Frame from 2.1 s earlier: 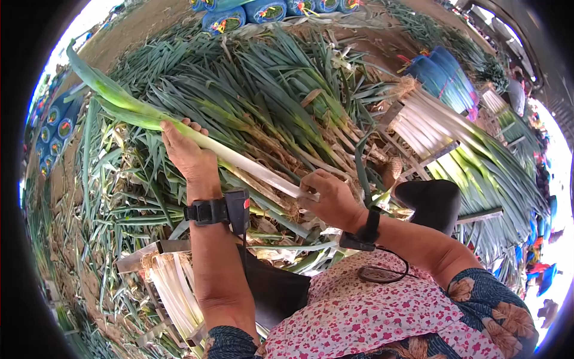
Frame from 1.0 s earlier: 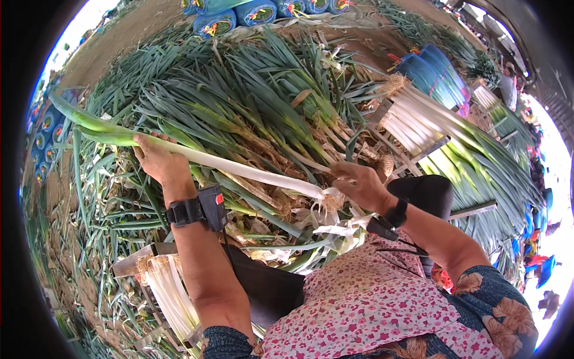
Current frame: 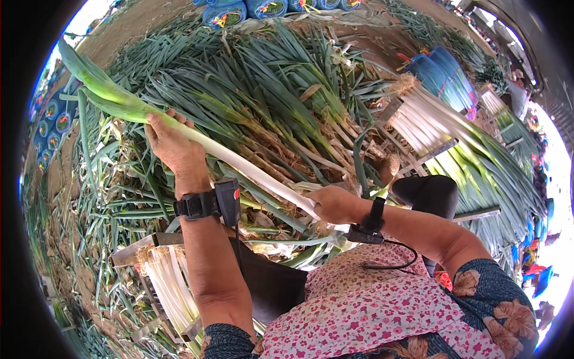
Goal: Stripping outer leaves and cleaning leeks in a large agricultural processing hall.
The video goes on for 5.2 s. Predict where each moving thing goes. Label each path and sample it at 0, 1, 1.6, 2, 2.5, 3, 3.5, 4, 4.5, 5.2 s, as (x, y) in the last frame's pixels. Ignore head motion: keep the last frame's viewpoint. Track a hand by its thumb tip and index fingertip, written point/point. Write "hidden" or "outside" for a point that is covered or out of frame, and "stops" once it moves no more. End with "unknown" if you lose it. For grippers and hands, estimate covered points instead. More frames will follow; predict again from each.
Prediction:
peeled leek with long white stalk: (201, 140) (204, 137) (206, 145) (203, 146) (395, 110) (506, 144) (473, 144) (469, 149) (463, 152) (462, 145)
curled white strip of leek skin: hidden (323, 227) (323, 207) (329, 212) stops
left hand: (149, 115)/(159, 110) (146, 118)/(166, 103) (152, 126)/(174, 107) (169, 113)/(189, 112) (397, 121)/(390, 119) (374, 94)/(380, 73) (400, 114)/(402, 99) (414, 113)/(415, 104) (414, 114)/(413, 108) (334, 162)/(332, 152)
right hand: (315, 208)/(312, 206) (315, 216)/(312, 210) (322, 230)/(312, 227) (346, 232)/(344, 221) (419, 109)/(409, 81) (522, 167)/(522, 149) (485, 163)/(483, 145) (480, 168)/(481, 149) (471, 169)/(476, 153) (475, 167)/(476, 151)

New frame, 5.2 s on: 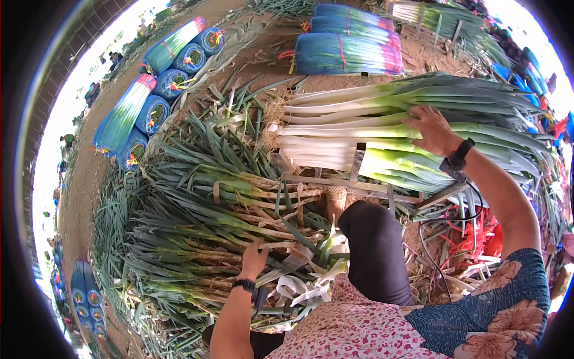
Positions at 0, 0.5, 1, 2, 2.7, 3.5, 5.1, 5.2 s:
peeled leek with long white stalk: (381, 132) (402, 133) (402, 133) hidden hidden hidden hidden hidden
bunch of unpeeled leeks: hidden hidden hidden (185, 262) (182, 260) (184, 246) (196, 241) (196, 241)
left hand: (266, 249)/(261, 239) (264, 295)/(260, 290) (226, 327)/(215, 320) (189, 298)/(190, 295) (206, 304)/(207, 299) (206, 308)/(207, 303) (191, 302)/(190, 299) (190, 302)/(190, 298)
right hand: (416, 144)/(406, 123) (403, 211)/(401, 192) (368, 216)/(365, 203) (270, 274)/(270, 266) (237, 270)/(239, 248) (238, 249)/(235, 239) (237, 292)/(242, 282) (237, 291)/(242, 280)

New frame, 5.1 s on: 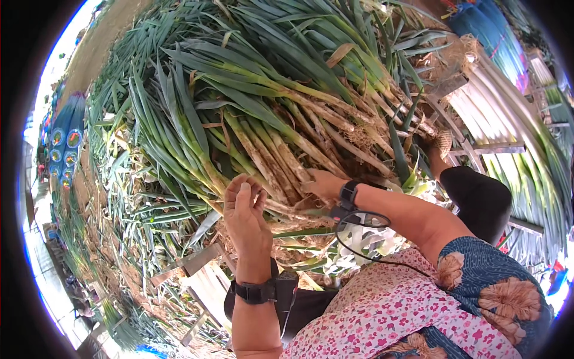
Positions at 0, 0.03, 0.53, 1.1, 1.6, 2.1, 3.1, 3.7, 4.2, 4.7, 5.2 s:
thick leek with broad green leaves: (276, 139) (277, 138) (277, 154) (467, 232) (385, 226) (322, 236) (379, 241) (306, 236) (384, 243) (380, 241) (337, 249)
dark green leek leaf: hidden hidden hidden hidden (338, 114) (390, 162) hidden hidden hidden hidden hidden
left hand: (243, 187)/(242, 179) (243, 186)/(242, 177) (304, 173)/(304, 169) (398, 225)/(447, 185) (326, 209)/(367, 137) (288, 206)/(283, 172) (385, 206)/(390, 183) (222, 243)/(255, 183) (322, 271)/(366, 180) (328, 250)/(356, 167) (305, 193)/(300, 144)
right hand: (296, 189)/(301, 177) (298, 189)/(304, 175) (364, 230)/(370, 209) (508, 350)/(521, 319) (417, 229)/(405, 179) (414, 176)/(410, 169) (392, 261)/(389, 220) (400, 229)/(400, 204) (391, 252)/(400, 234) (394, 254)/(398, 247) (384, 295)/(385, 293)

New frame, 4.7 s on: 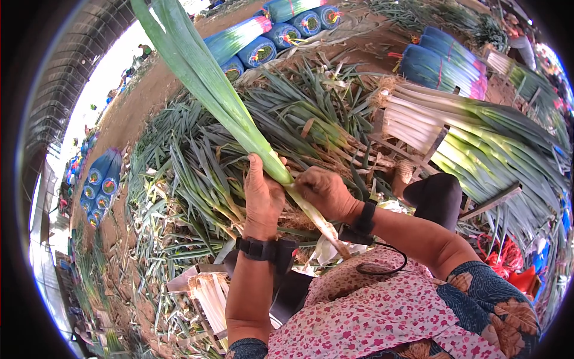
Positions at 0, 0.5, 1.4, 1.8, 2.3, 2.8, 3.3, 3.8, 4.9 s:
thick leek with broad green leaves: (282, 175) (273, 194) (262, 186) (203, 198) (231, 176) (247, 187) (253, 195) (215, 200) (187, 218)
dirty strip of leek skin: hidden (288, 215) (286, 206) (351, 245) hidden hidden hidden hidden hidden
thin pale strip of leek skin: hidden hidden hidden hidden (269, 203) (279, 218) (284, 233) (326, 255) hidden
left hand: (247, 156)/(266, 148) (247, 151)/(252, 147) (240, 149)/(250, 150) (182, 162)/(190, 168) (191, 158)/(214, 156) (224, 161)/(230, 166) (240, 166)/(242, 171) (191, 171)/(192, 178) (162, 189)/(160, 194)
right hand: (300, 191)/(301, 186) (304, 222)/(304, 220) (296, 213)/(282, 197) (394, 237)/(392, 232) (284, 219)/(286, 203) (293, 233)/(295, 223) (292, 242)/(295, 233) (337, 257)/(340, 255) (269, 246)/(271, 243)

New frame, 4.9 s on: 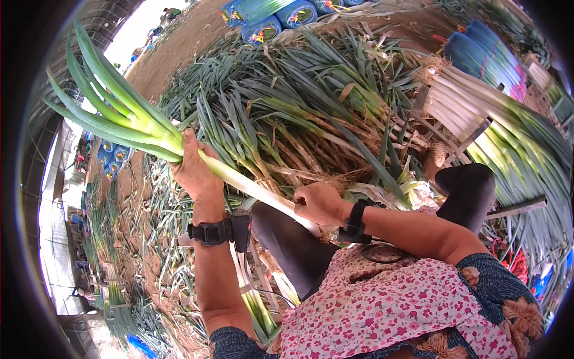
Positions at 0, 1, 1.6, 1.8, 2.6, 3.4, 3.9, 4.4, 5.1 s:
thick leek with broad green leaves: (213, 165) (201, 190) (203, 154) (215, 145) (211, 149) (212, 143) (290, 141) (289, 140) (247, 183)
long pointed green leek leaf: hidden hidden hidden hidden hidden hidden (221, 49) (273, 37) (377, 61)
left hand: (189, 129)/(186, 136) (182, 169)/(184, 166) (178, 135)/(190, 125) (179, 135)/(202, 123) (183, 142)/(205, 131) (181, 148)/(207, 122) (281, 135)/(280, 129) (274, 114)/(281, 110) (229, 160)/(233, 162)
right hand: (298, 206)/(300, 202) (420, 205)/(416, 209) (319, 212)/(309, 182) (324, 210)/(317, 198) (327, 204)/(327, 200) (382, 187)/(382, 182) (273, 124)/(277, 113) (290, 146)/(295, 127) (378, 96)/(373, 89)

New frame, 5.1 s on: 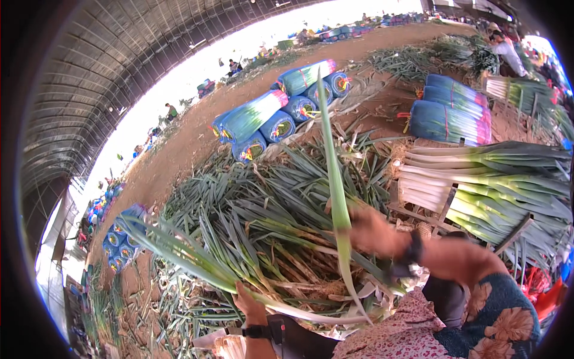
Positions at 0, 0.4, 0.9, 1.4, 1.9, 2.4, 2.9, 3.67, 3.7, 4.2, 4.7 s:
thick leek with broad green leaves: (254, 297) (262, 253) (281, 244) (283, 259) (259, 249) (253, 258) (182, 272) (176, 287) (176, 287) (183, 287) (186, 281)
pale green-white leek sheath: hidden hidden hidden (300, 283) (288, 258) (298, 293) hidden hidden hidden hidden hidden
left hand: (236, 279)/(239, 280) (237, 243)/(252, 234) (271, 236)/(272, 231) (283, 251)/(279, 238) (252, 232)/(244, 229) (247, 246)/(240, 246) (171, 256)/(166, 258) (157, 280)/(153, 275) (155, 283)/(154, 276) (165, 275)/(166, 273) (170, 268)/(170, 269)
right hand: (341, 224)/(338, 217) (315, 231)/(312, 221) (299, 259)/(295, 251) (310, 296)/(303, 292) (302, 284)/(299, 270) (328, 308)/(328, 305) (397, 303)/(394, 294) (291, 324)/(291, 317) (290, 322)/(291, 316) (293, 322)/(295, 318) (347, 326)/(347, 320)

